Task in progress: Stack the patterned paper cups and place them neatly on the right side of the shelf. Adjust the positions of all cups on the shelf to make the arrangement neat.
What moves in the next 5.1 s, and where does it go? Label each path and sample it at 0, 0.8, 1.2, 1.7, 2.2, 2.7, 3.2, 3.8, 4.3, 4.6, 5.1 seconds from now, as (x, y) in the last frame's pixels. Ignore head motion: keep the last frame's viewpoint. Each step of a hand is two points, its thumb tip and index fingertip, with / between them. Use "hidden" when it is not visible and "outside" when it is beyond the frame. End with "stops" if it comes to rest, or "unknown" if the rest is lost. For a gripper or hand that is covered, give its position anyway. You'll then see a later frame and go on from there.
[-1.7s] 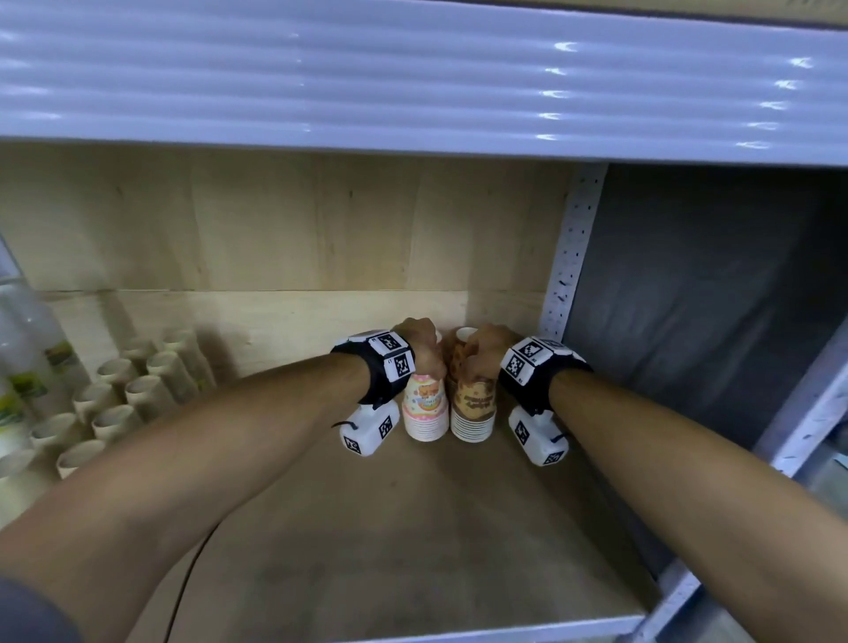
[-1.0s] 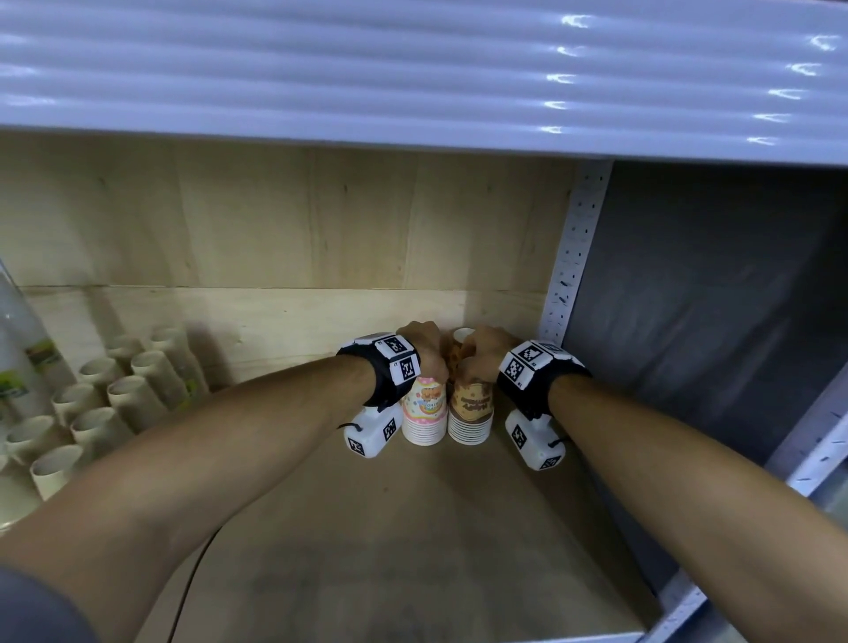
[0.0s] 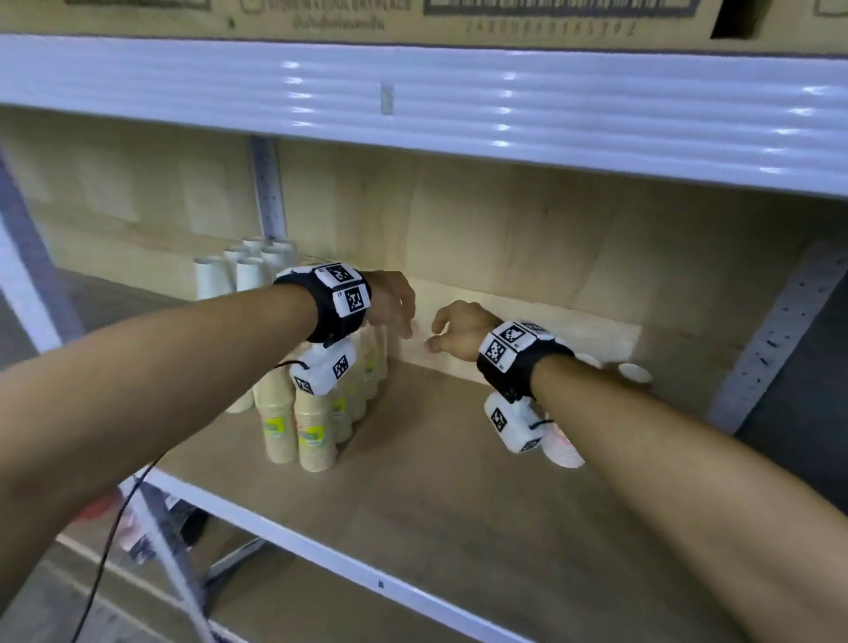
tan paper cup stack: (277, 418) (263, 425) (261, 425) (314, 429) (410, 368) (436, 345) (435, 342) (418, 322) stops
tan paper cup stack: (315, 427) (302, 432) (302, 432) (362, 422) (459, 381) (465, 352) (461, 350) (453, 338) stops
left hand: (410, 335)/(411, 320) (278, 383)/(289, 366) (276, 383)/(287, 367) (342, 379)/(342, 370) (433, 337)/(429, 328) (454, 329)/(454, 316) (467, 319)/(460, 315) (438, 303)/(436, 285) (340, 301)/(342, 297) (304, 332)/(302, 328) (295, 366)/(304, 359)
right hand: (430, 346)/(437, 335) (282, 389)/(299, 378) (297, 391)/(297, 379) (359, 379)/(362, 364) (473, 346)/(476, 335) (483, 330)/(479, 320) (478, 325)/(479, 326) (468, 313)/(472, 300) (352, 329)/(359, 326) (313, 350)/(328, 342) (308, 370)/(313, 361)

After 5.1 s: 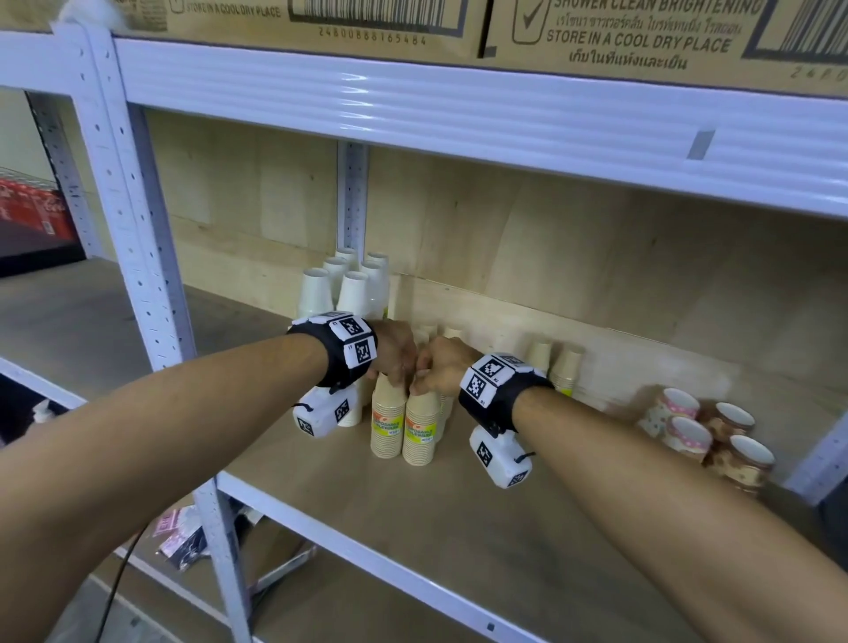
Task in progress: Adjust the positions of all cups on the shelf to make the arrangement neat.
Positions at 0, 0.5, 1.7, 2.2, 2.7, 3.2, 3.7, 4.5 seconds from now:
tan paper cup stack: (388, 416) (405, 425) (527, 388) (528, 391) (527, 393) (522, 402) stops
tan paper cup stack: (421, 423) (442, 430) (604, 399) (596, 390) (596, 388) stops
left hand: (399, 386)/(405, 378) (418, 386)/(428, 382) (543, 357)/(549, 351) (549, 359)/(552, 354) (547, 363)/(554, 353) (519, 344)/(522, 325) (437, 335)/(442, 329) (413, 357)/(418, 352)
right hand: (414, 391)/(420, 383) (439, 392)/(442, 382) (604, 372)/(606, 370) (601, 364)/(600, 362) (598, 365)/(599, 358) (573, 344)/(575, 340) (477, 335)/(478, 325) (429, 363)/(434, 357)

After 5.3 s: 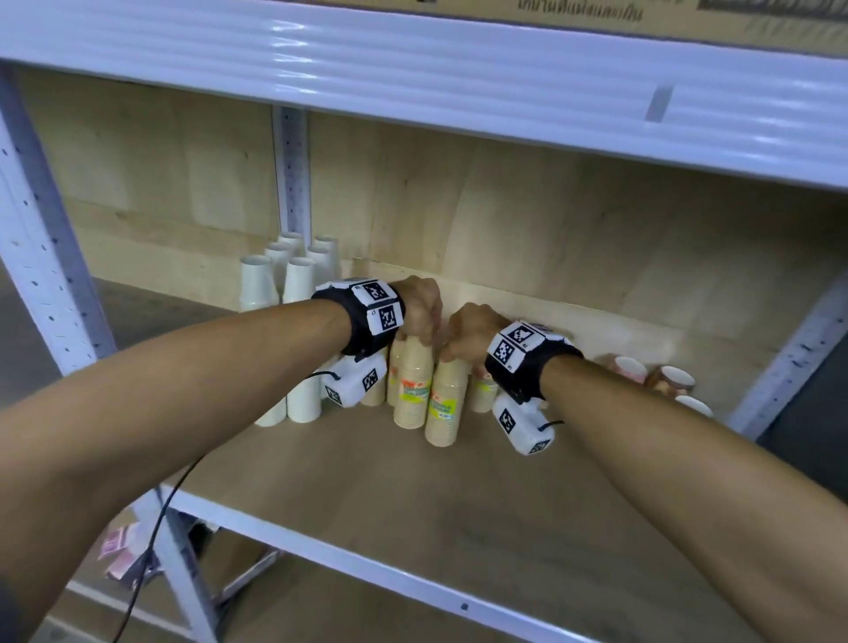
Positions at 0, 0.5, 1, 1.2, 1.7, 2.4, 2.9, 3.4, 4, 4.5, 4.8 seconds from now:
tan paper cup stack: (413, 384) (491, 380) (525, 375) (524, 374) (521, 377) (518, 378) hidden hidden hidden hidden hidden
tan paper cup stack: (447, 400) (530, 395) (555, 390) (553, 387) (552, 385) (542, 403) stops
tan paper cup stack: (374, 391) (374, 391) (374, 391) (374, 391) (374, 391) (374, 391) (374, 391) (371, 368) (395, 379) (456, 387) (476, 388)
tan paper cup stack: (395, 378) (395, 378) (395, 378) (395, 378) (395, 378) (395, 378) (395, 378) (402, 368) (427, 389) (494, 403) (516, 403)
left hand: (426, 340)/(431, 329) (503, 342)/(506, 332) (540, 345)/(544, 340) (544, 344)/(541, 338) (541, 347)/(542, 341) (469, 295)/(472, 282) (389, 312)/(388, 302) (385, 329)/(382, 325) (410, 338)/(408, 326) (473, 347)/(474, 339) (495, 353)/(497, 339)
right hand: (440, 358)/(451, 347) (534, 354)/(538, 344) (561, 354)/(566, 354) (557, 352)/(556, 350) (553, 353)/(549, 347) (492, 304)/(495, 296) (405, 323)/(410, 309) (398, 341)/(402, 334) (425, 356)/(426, 342) (495, 363)/(497, 350) (518, 365)/(520, 357)

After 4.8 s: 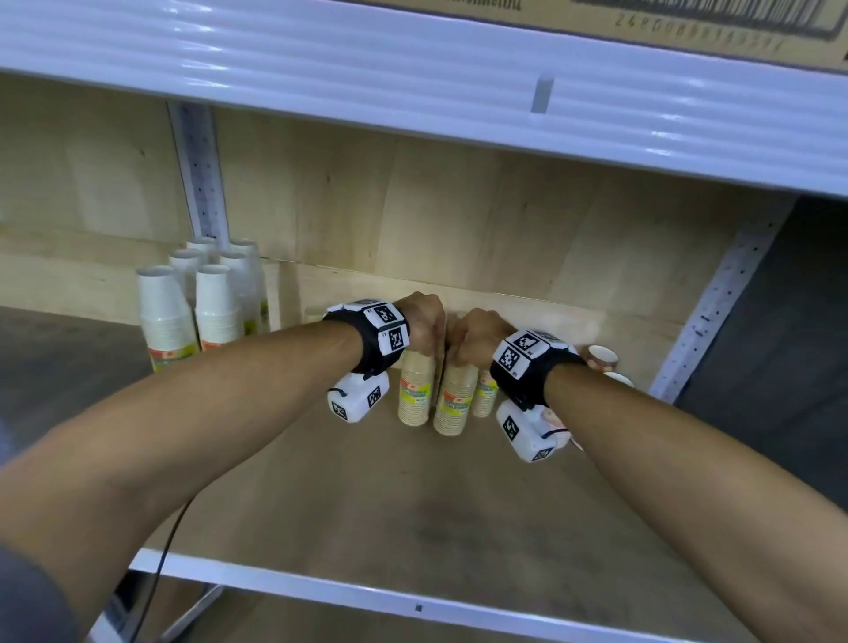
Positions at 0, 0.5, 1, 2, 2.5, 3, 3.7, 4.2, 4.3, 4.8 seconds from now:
tan paper cup stack: (325, 317) (325, 317) (325, 317) (325, 317) (308, 346) (313, 363) (388, 417) (452, 417) stops
tan paper cup stack: (355, 313) (355, 313) (355, 313) (355, 313) (338, 345) (346, 366) (438, 423) (504, 427) (506, 423) (498, 401)
left hand: (432, 349)/(434, 335) (439, 356)/(442, 346) (440, 357)/(444, 348) (329, 312)/(330, 281) (329, 317)/(326, 319) (326, 331)/(333, 319) (408, 372)/(412, 358) (466, 383)/(472, 366) (469, 383)/(477, 365) (475, 384)/(482, 367)
right hand: (455, 359)/(457, 350) (460, 358)/(459, 351) (455, 361)/(457, 349) (348, 305)/(354, 285) (328, 325)/(336, 319) (351, 338)/(349, 333) (436, 375)/(440, 366) (501, 386)/(504, 378) (505, 383)/(507, 371) (504, 366)/(502, 360)

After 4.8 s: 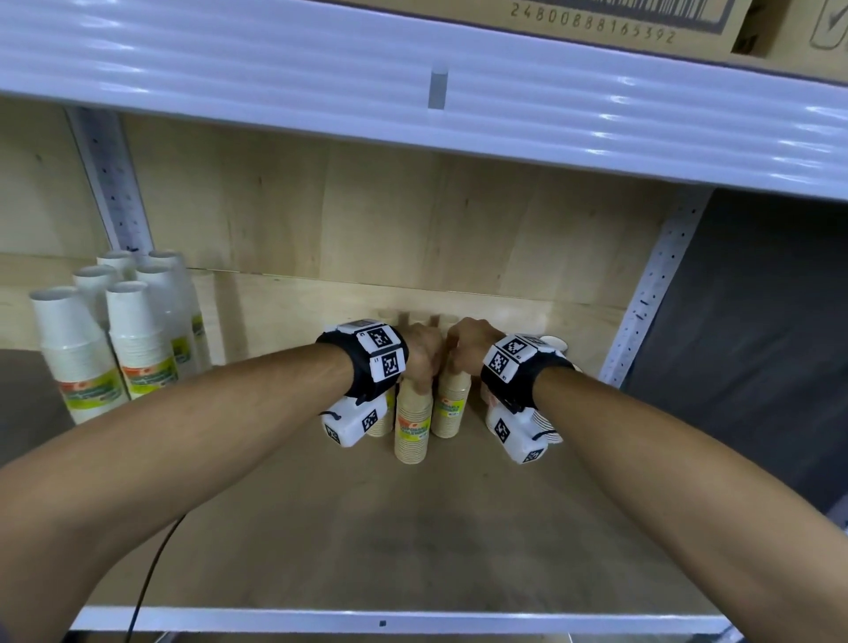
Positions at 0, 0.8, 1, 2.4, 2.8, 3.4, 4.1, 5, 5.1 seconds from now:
tall white cup stack: (78, 358) (78, 358) (78, 358) (20, 417) (48, 405) (209, 318) (241, 290) (102, 313) (102, 313)
tall white cup stack: (140, 342) (140, 342) (140, 342) (117, 401) (149, 392) (263, 324) (282, 299) (178, 320) (178, 320)
left hand: (427, 387)/(434, 368) (425, 367)/(419, 350) (392, 330)/(386, 312) (82, 313)/(87, 298) (124, 300)/(135, 284) (255, 254)/(267, 240) (289, 259)/(303, 250) (241, 219)/(247, 203) (218, 219)/(222, 203)
right hand: (456, 365)/(454, 359) (443, 344)/(442, 335) (414, 318)/(414, 304) (98, 312)/(103, 286) (144, 300)/(145, 280) (270, 265)/(280, 247) (304, 265)/(315, 250) (260, 229)/(267, 208) (236, 229)/(244, 207)

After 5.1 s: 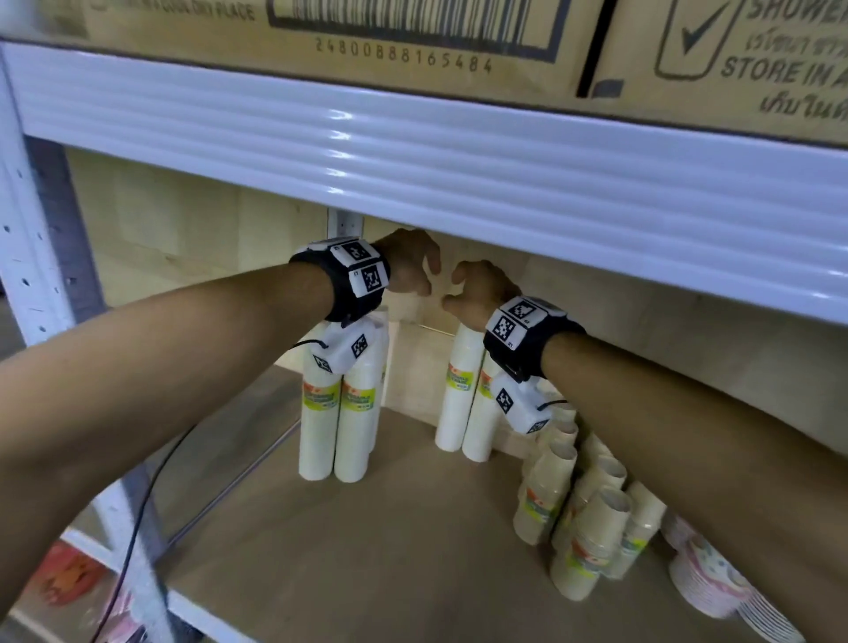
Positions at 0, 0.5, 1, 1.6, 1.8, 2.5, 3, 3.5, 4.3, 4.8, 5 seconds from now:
tall white cup stack: (318, 411) (318, 411) (312, 406) (358, 411) (393, 407) (450, 407) (450, 403) (408, 425) stops
tall white cup stack: (356, 412) (356, 412) (352, 411) (399, 418) (433, 416) (484, 418) (485, 413) (462, 449) stops
tall white cup stack: hidden hidden hidden hidden (323, 409) (323, 409) (323, 409) (323, 409) (308, 387) (314, 396) (326, 411)
tall white cup stack: hidden hidden hidden (330, 427) (330, 427) (330, 427) (330, 427) (330, 427) (307, 389) (311, 408) (330, 434)
left hand: (432, 285)/(437, 269) (352, 312)/(357, 295) (337, 337)/(335, 329) (389, 339)/(393, 327) (424, 337)/(428, 326) (475, 343)/(484, 333) (481, 328)/(486, 315) (412, 287)/(415, 271) (344, 320)/(350, 300) (348, 332)/(360, 314) (365, 335)/(375, 319)
right hand: (446, 296)/(453, 274) (357, 308)/(377, 307) (346, 334)/(362, 328) (397, 335)/(412, 330) (435, 339)/(444, 333) (488, 347)/(497, 338) (480, 328)/(493, 318) (409, 294)/(425, 263) (366, 323)/(364, 304) (377, 330)/(371, 311) (388, 338)/(385, 318)

